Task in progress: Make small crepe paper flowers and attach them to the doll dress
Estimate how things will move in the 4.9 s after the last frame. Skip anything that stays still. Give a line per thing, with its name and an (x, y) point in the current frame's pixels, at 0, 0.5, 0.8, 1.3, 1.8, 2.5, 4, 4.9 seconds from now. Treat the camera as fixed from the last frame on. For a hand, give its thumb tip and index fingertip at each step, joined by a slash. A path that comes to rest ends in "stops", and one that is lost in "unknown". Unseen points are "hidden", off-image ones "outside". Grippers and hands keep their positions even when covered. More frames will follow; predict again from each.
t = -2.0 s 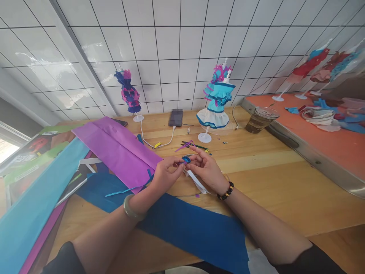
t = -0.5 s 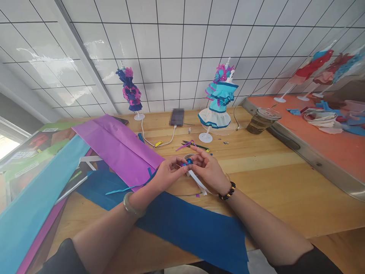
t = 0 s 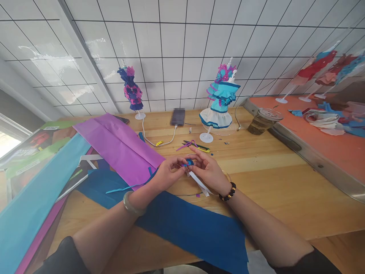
white tape backing strip: (198, 182) (200, 182) (200, 182) (199, 182) (201, 183) (201, 189) (198, 191) (194, 184)
left hand: (187, 167)/(189, 165) (187, 167)/(189, 165) (185, 167)/(188, 165) (185, 168)/(188, 164) (182, 166)/(188, 158) (186, 172)/(195, 169) (185, 172)/(186, 173) (183, 167)/(186, 169)
right hand: (189, 167)/(190, 146) (189, 167)/(188, 151) (188, 167)/(186, 162) (188, 166)/(187, 166) (190, 165)/(189, 166) (191, 172)/(190, 171) (192, 172)/(187, 162) (192, 167)/(188, 158)

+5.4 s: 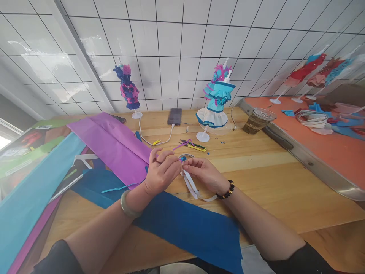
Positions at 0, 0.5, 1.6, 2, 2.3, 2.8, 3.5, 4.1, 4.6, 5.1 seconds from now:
left hand: (178, 165)/(181, 165) (178, 163)/(181, 164) (179, 162)/(181, 161) (180, 162)/(180, 160) (180, 161)/(181, 159) (182, 163)/(182, 161) (182, 161)/(185, 161) (187, 166)/(185, 163) (183, 164)/(185, 163) (184, 164)/(185, 165)
right hand: (186, 167)/(184, 169) (186, 165)/(184, 168) (187, 165)/(184, 162) (186, 163)/(184, 161) (187, 162)/(185, 164) (187, 162)/(187, 165) (188, 163)/(185, 163) (186, 164)/(187, 166) (186, 166)/(185, 165) (185, 168)/(183, 164)

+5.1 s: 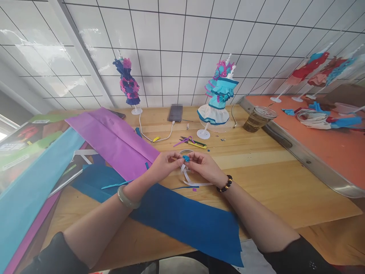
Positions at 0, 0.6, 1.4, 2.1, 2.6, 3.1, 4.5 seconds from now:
small blue crepe paper flower: (186, 158) (184, 158) (183, 158) (181, 154) stops
white tape backing strip: (188, 180) (185, 182) (187, 179) (188, 176) (196, 181) (191, 184) (199, 185)
left hand: (185, 160)/(185, 162) (182, 159)/(182, 163) (182, 159)/(182, 163) (180, 155)/(179, 159) stops

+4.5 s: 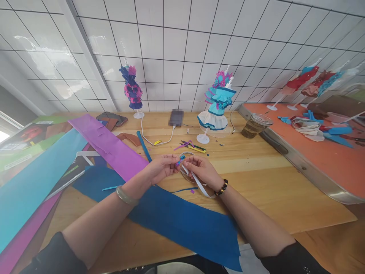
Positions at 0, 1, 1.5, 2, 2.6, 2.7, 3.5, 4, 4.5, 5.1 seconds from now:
small blue crepe paper flower: (182, 158) (177, 156) (176, 157) (176, 156) (176, 156) (176, 157) (180, 167) (180, 167) (178, 161) (176, 157)
white tape backing strip: (200, 185) (189, 197) (189, 197) (189, 197) (189, 197) (189, 197) (189, 197) (189, 197) (189, 197) (190, 193)
yellow and black snips: (195, 147) (192, 147) (192, 145) (196, 149) (202, 155) (207, 163) (192, 165) (193, 165) (221, 155) (228, 158)
left hand: (179, 159)/(180, 161) (175, 157)/(178, 158) (175, 158)/(176, 160) (174, 158)/(174, 159) (174, 157)/(177, 158) (175, 158)/(177, 159) (179, 167)/(180, 169) (179, 167)/(180, 170) (178, 161)/(177, 163) (174, 157)/(174, 159)
right hand: (185, 163)/(184, 164) (202, 150)/(199, 148) (202, 151)/(195, 145) unknown

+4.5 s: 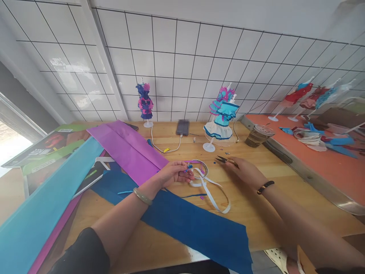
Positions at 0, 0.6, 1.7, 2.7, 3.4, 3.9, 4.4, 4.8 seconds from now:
small blue crepe paper flower: (189, 167) (187, 163) (190, 164) (164, 136) (160, 135) (157, 133) (156, 132) (150, 128)
thin roll of white tape: (198, 169) (198, 167) (232, 152) hidden (249, 170) stops
white tape backing strip: (210, 196) (208, 192) (220, 200) (186, 163) (190, 165) (175, 156) (172, 156) (169, 157)
yellow and black snips: (228, 162) (235, 166) (235, 166) (235, 166) (285, 143) (249, 166) (225, 159) (229, 170)
left hand: (189, 167)/(188, 169) (186, 163)/(185, 166) (189, 164)/(192, 169) (163, 139)/(166, 141) (159, 137)/(162, 140) (156, 136)/(158, 138) (155, 135)/(157, 137) (150, 131)/(151, 134)
right hand: (227, 163)/(226, 162) (202, 178)/(201, 179) (233, 168)/(230, 165) (238, 161)/(240, 168) (291, 141)/(287, 142) (244, 170)/(241, 164) (225, 163)/(227, 160) (228, 173)/(228, 163)

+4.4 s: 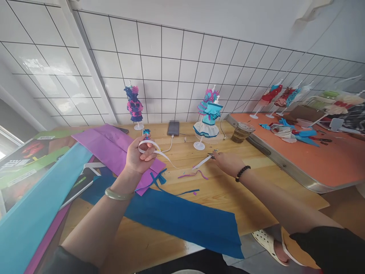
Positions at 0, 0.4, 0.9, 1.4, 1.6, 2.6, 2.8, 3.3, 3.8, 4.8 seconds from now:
small blue crepe paper flower: (147, 133) (141, 130) (144, 131) (149, 134) (156, 136) (174, 152) (179, 157) (185, 160) (187, 163) (187, 168)
white tape backing strip: (163, 155) (161, 156) (163, 158) (171, 160) (168, 165) (244, 165) (239, 157) (237, 147) stops
yellow and black snips: (213, 155) (218, 165) (227, 172) stops
thin purple crepe paper strip: (193, 174) (193, 174) (193, 174) (199, 179) (185, 183) (254, 153) (249, 159) (248, 155) stops
left hand: (146, 137)/(148, 138) (140, 133)/(142, 135) (145, 135)/(146, 139) (151, 138)/(150, 145) (157, 140)/(157, 149) (173, 152)/(173, 155) (178, 158)/(179, 161) (183, 162)/(183, 164) (184, 166)/(186, 167) (184, 169)/(188, 170)
right hand: (214, 159)/(216, 156) (217, 168)/(216, 159) (198, 173)/(192, 167) (196, 176)/(188, 163) (189, 184)/(178, 161) (256, 148)/(254, 149) (260, 152)/(254, 153) (201, 165)/(198, 153) (189, 167)/(186, 153) (185, 177)/(180, 160)

